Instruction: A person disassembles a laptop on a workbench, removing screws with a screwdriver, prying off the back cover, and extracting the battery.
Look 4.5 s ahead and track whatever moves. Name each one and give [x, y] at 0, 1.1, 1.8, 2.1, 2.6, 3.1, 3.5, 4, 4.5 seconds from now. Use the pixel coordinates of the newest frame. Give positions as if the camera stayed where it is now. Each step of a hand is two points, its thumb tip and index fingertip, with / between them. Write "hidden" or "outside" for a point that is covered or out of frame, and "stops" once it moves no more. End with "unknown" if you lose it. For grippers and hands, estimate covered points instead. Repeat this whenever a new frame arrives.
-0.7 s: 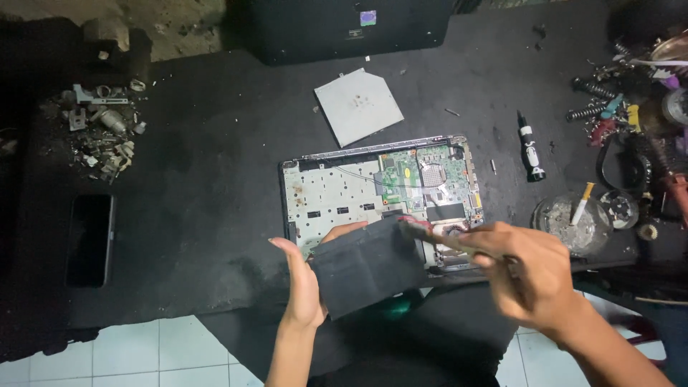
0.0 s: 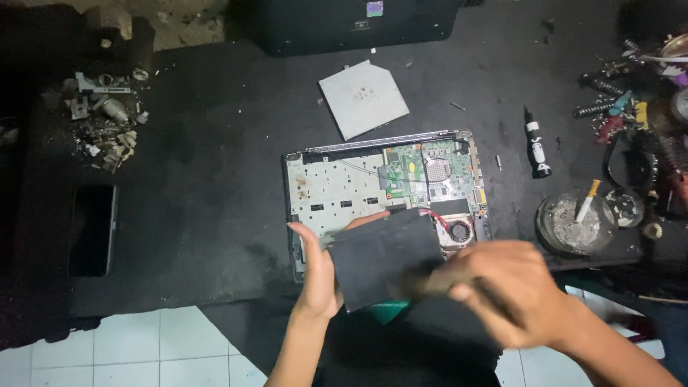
black laptop battery: [385, 258] [395, 269] [389, 267] [386, 264] [383, 261] [368, 250] [371, 245] [364, 253] [357, 256]
small cleaning brush: [449, 281] [388, 256] [424, 281] [431, 293] [438, 260] [463, 271] [448, 323] [409, 325] [462, 321]
left hand: [295, 223]/[387, 216] [317, 236]/[391, 238] [299, 237]/[379, 231] [289, 240]/[318, 226] [291, 238]/[346, 219] [272, 240]/[307, 218] [275, 242]/[340, 215] [340, 302]/[371, 213] [306, 222]/[390, 213]
right hand: [458, 287]/[435, 291] [413, 270]/[400, 268] [454, 286]/[443, 304] [444, 295]/[443, 306] [449, 271]/[444, 272] [466, 269]/[461, 271] [435, 273]/[431, 240] [401, 300]/[395, 286] [481, 307]/[437, 301]

